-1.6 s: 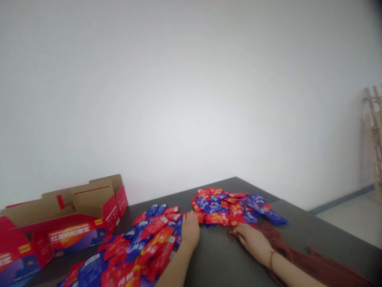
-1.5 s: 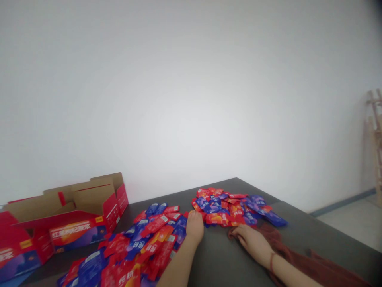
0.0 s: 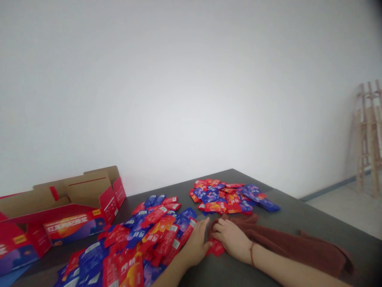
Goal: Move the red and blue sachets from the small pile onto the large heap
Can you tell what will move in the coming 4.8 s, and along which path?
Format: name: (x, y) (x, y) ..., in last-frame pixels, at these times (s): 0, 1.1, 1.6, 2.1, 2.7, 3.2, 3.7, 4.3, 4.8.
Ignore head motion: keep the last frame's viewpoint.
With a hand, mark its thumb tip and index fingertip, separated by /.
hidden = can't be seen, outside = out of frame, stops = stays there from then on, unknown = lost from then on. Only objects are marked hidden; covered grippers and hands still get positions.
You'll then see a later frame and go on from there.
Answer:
brown cloth: (286, 244) (281, 239) (283, 240) (290, 244) (281, 241) (278, 240) (281, 239) (282, 241) (289, 242)
red sachet: (216, 248) hidden (212, 227) (219, 224) (211, 230) (211, 229) (211, 228) (217, 226) (218, 225)
left hand: (209, 245)/(209, 221) (204, 245)/(209, 237) (204, 242)/(208, 235) (204, 240)/(208, 230) (204, 243)/(205, 222) (206, 243)/(207, 222) (205, 239)/(206, 220) stops
right hand: (214, 240)/(211, 240) (212, 232)/(206, 233) (225, 231)/(217, 231) (238, 224)/(233, 223) (218, 229)/(211, 228) (221, 238)/(209, 233) (222, 230)/(216, 227) (234, 228)/(226, 220) (240, 236)/(224, 231)

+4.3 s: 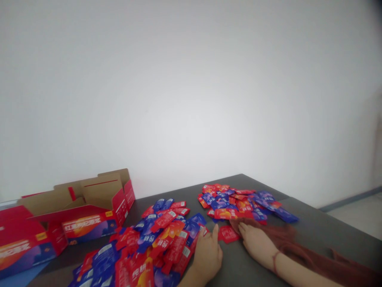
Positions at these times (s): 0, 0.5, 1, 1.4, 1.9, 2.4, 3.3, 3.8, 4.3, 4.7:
brown cloth: (304, 256) (313, 258) (309, 259) (316, 261) (312, 261) (312, 259) (318, 265) (318, 263) (312, 261) (306, 252)
red sachet: (229, 234) (231, 233) (225, 234) (231, 233) (232, 234) (235, 232) (236, 239) (231, 227) (228, 241) (234, 236)
left hand: (218, 247)/(218, 226) (217, 247)/(218, 226) (216, 247)/(217, 226) (216, 246)/(217, 226) (218, 248)/(218, 228) (225, 243)/(227, 228) (226, 246)/(228, 231) (222, 235)/(225, 223) (218, 237)/(225, 226) (234, 248)/(227, 227)
right hand: (248, 237)/(238, 228) (255, 247)/(237, 240) (240, 239)/(228, 229) (248, 239)/(237, 230) (245, 235)/(233, 223) (245, 234)/(235, 226) (248, 225)/(238, 227) (250, 218)/(240, 215) (234, 247)/(223, 241) (246, 230)/(239, 227)

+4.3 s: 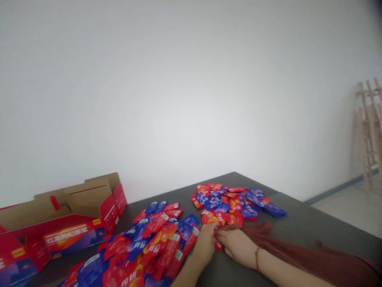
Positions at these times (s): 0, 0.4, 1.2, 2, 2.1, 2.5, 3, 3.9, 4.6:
brown cloth: (297, 253) (291, 245) (299, 251) (301, 251) (302, 252) (301, 254) (300, 254) (290, 251) (291, 249)
red sachet: (219, 242) (225, 236) (155, 237) (150, 243) stops
red sachet: hidden hidden (204, 218) (216, 219) (218, 223) (218, 233) (224, 239) (213, 237) (212, 232)
left hand: (211, 237)/(218, 225) (227, 247)/(219, 227) (177, 231)/(183, 220) (210, 222)/(210, 216) (214, 221)/(215, 218) (209, 229)/(208, 227) (217, 242)/(218, 225) (203, 248)/(208, 236) (205, 251)/(207, 227)
right hand: (226, 246)/(216, 241) (238, 228)/(231, 226) (236, 233)/(228, 231) (241, 234)/(235, 229) (241, 229)/(236, 225) (231, 238)/(222, 234) (232, 231)/(227, 231) (222, 234)/(217, 232) (228, 238)/(217, 232)

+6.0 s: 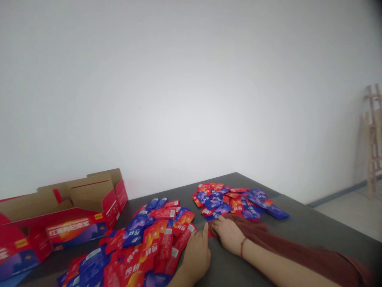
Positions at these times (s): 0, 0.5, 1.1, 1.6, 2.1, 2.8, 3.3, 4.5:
brown cloth: (289, 250) (287, 249) (293, 250) (298, 255) (292, 253) (293, 252) (295, 253) (287, 249)
red sachet: (211, 231) (210, 230) (217, 232) (217, 232) (216, 233) (215, 236) (216, 229) (220, 225)
left hand: (205, 250)/(207, 226) (204, 249)/(207, 225) (211, 241)/(208, 223) (207, 241)/(208, 223) (205, 239)/(210, 222) (210, 242)/(210, 222) (211, 240)/(211, 220) (206, 229)/(209, 226)
right hand: (218, 232)/(214, 233) (218, 231)/(214, 230) (229, 230)/(224, 231) (226, 229)/(225, 227) (215, 245)/(210, 238) (218, 233)/(211, 232) (223, 242)/(214, 237) (226, 214)/(226, 216)

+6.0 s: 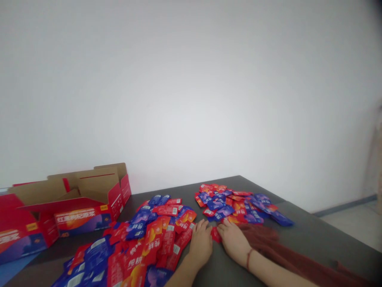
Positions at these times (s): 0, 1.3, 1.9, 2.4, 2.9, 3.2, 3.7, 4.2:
brown cloth: (294, 256) (301, 257) (301, 254) (303, 258) (303, 257) (302, 255) (302, 255) (299, 253)
red sachet: (216, 234) (223, 234) (225, 232) hidden hidden hidden hidden hidden
red sachet: hidden hidden hidden (227, 223) (222, 231) stops
left hand: (209, 236)/(213, 228) (209, 236)/(213, 228) (210, 239)/(214, 225) (216, 229)/(220, 223) unknown
right hand: (222, 234)/(216, 233) (236, 232)/(227, 227) (236, 221)/(233, 222) (234, 227)/(232, 225) (236, 236)/(228, 233) (234, 229)/(222, 225) (235, 229)/(223, 224) (224, 225)/(219, 228)

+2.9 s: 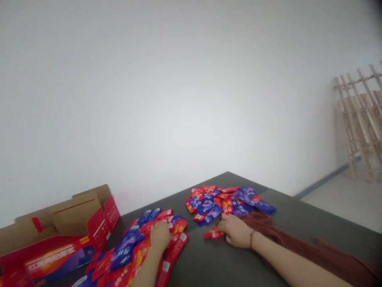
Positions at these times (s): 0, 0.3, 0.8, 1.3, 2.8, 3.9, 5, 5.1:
right hand: (228, 237)/(220, 235) (225, 230)/(214, 229) (226, 230)/(215, 227) (216, 228)/(212, 231) (217, 225)/(215, 228) (225, 227)/(219, 226) (218, 241)/(205, 240) (221, 242)/(207, 240)

